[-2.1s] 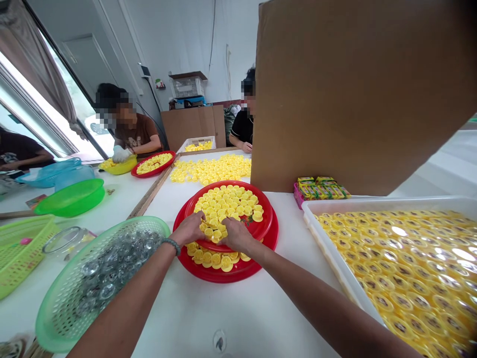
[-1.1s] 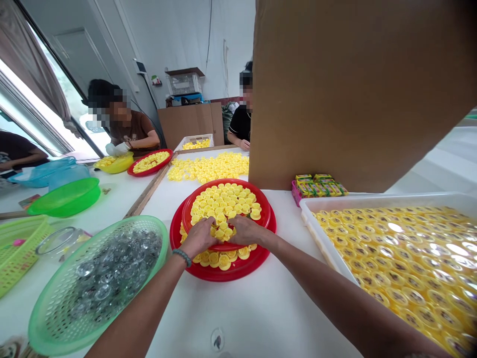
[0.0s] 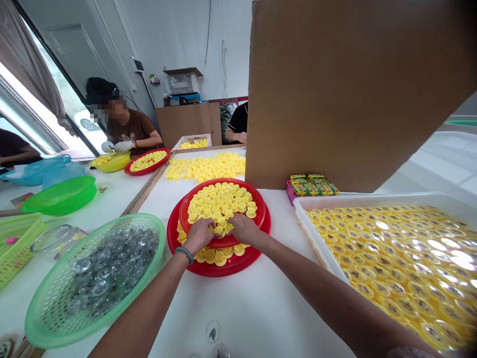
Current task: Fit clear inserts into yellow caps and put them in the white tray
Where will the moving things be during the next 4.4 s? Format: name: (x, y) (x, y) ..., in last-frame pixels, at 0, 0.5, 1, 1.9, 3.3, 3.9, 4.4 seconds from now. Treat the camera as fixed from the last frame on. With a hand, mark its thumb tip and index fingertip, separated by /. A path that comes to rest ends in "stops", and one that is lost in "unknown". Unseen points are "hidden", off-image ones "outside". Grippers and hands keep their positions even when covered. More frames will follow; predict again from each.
yellow cap: hidden hidden hidden (235, 304) (230, 290) stops
left hand: (219, 234)/(215, 229) (222, 230)/(218, 226) (229, 239)/(226, 233) (239, 313)/(240, 290) (224, 299)/(229, 282) (226, 296)/(227, 282) (230, 300)/(231, 280)
right hand: (228, 232)/(228, 224) (234, 228)/(229, 224) (242, 242)/(239, 234) (268, 322)/(258, 292) (220, 237)/(217, 240) (229, 237)/(225, 237) (228, 254)/(228, 256)

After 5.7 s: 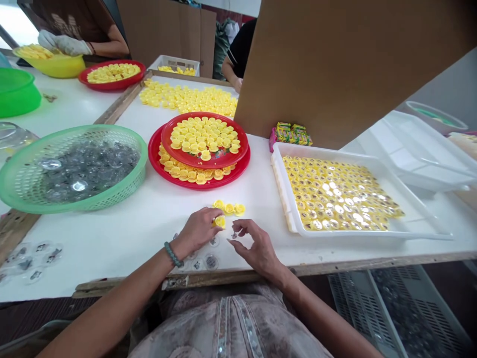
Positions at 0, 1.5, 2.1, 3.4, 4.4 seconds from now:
yellow cap: (220, 222) (234, 223) (232, 223) (242, 232) (239, 229)
clear printed insert: (235, 235) (238, 240) (253, 231) (242, 231) hidden
left hand: (221, 225)/(225, 215) (238, 238)/(235, 235) (234, 228)/(234, 217) (239, 233)/(243, 229) (243, 230)/(239, 230)
right hand: (233, 241)/(234, 227) (241, 241)/(243, 238) (248, 237)/(249, 224) (248, 233)/(238, 227) (245, 233)/(239, 229)

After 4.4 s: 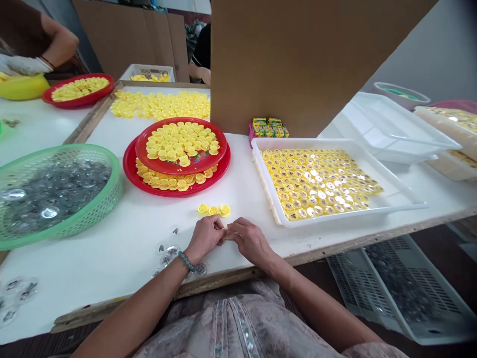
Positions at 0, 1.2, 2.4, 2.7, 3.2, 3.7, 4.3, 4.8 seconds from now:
yellow cap: (224, 230) (234, 215) stops
yellow cap: (203, 210) (209, 228) (209, 229) (207, 229) (209, 228) (210, 232) (233, 224) (235, 221)
yellow cap: (214, 211) (214, 211) (214, 211) (214, 211) (214, 211) (214, 211) (214, 210) (205, 217)
clear printed insert: hidden (226, 237) (213, 243) (216, 235) (210, 227) hidden hidden (235, 220)
left hand: (229, 230)/(224, 230) (206, 234)/(213, 222) (210, 239)/(206, 228) (207, 237)/(203, 224) (203, 228)/(210, 225) (215, 224)/(207, 224) (214, 216)/(217, 204) (194, 219)/(209, 208)
right hand: (231, 232)/(225, 230) (226, 229)/(224, 232) (213, 247)/(213, 232) (215, 240)/(210, 229) (212, 233)/(209, 227) (216, 227)/(213, 231) (234, 228)/(233, 223) (191, 264)/(192, 261)

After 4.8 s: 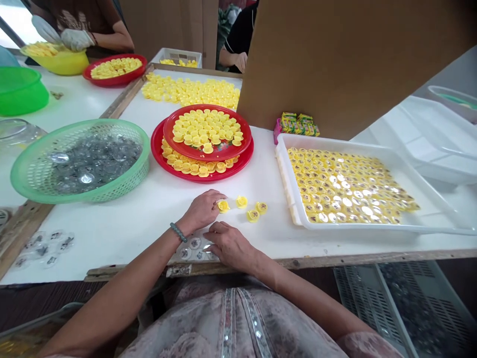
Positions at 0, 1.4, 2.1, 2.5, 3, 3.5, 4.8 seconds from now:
yellow cap: (224, 206) (225, 201) (225, 201) (225, 201) (228, 217) (230, 222) (249, 213)
clear printed insert: hidden (233, 214) (230, 224) (233, 225) (244, 221) (230, 221) (249, 212)
left hand: (214, 206)/(229, 198) (228, 214)/(228, 211) (229, 224)/(228, 221) (231, 220)/(226, 209) (225, 219)/(236, 211) (232, 225)/(235, 205) (235, 204)/(240, 202)
right hand: (208, 247)/(208, 245) (237, 212)/(234, 213) (234, 228)/(231, 215) (235, 231)/(229, 220) (243, 227)/(238, 217) (235, 223)/(230, 222) (238, 230)/(234, 223)

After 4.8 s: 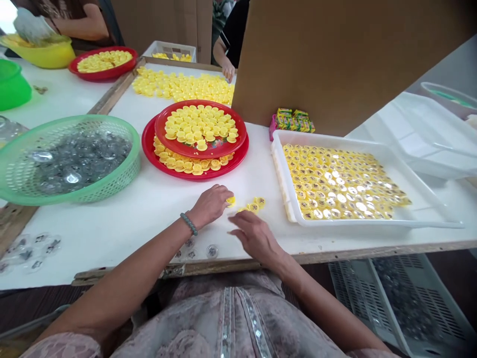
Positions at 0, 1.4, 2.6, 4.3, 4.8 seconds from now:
yellow cap: (230, 200) (218, 202) (217, 201) (353, 194) (415, 208)
clear printed insert: hidden (220, 231) (217, 200) (347, 194) hidden
left hand: (229, 202)/(234, 200) (220, 230)/(224, 214) (216, 203)/(220, 202) unknown
right hand: (232, 229)/(228, 222) (225, 235)/(216, 233) (223, 203)/(221, 203) (345, 198)/(344, 192) (410, 204)/(416, 204)

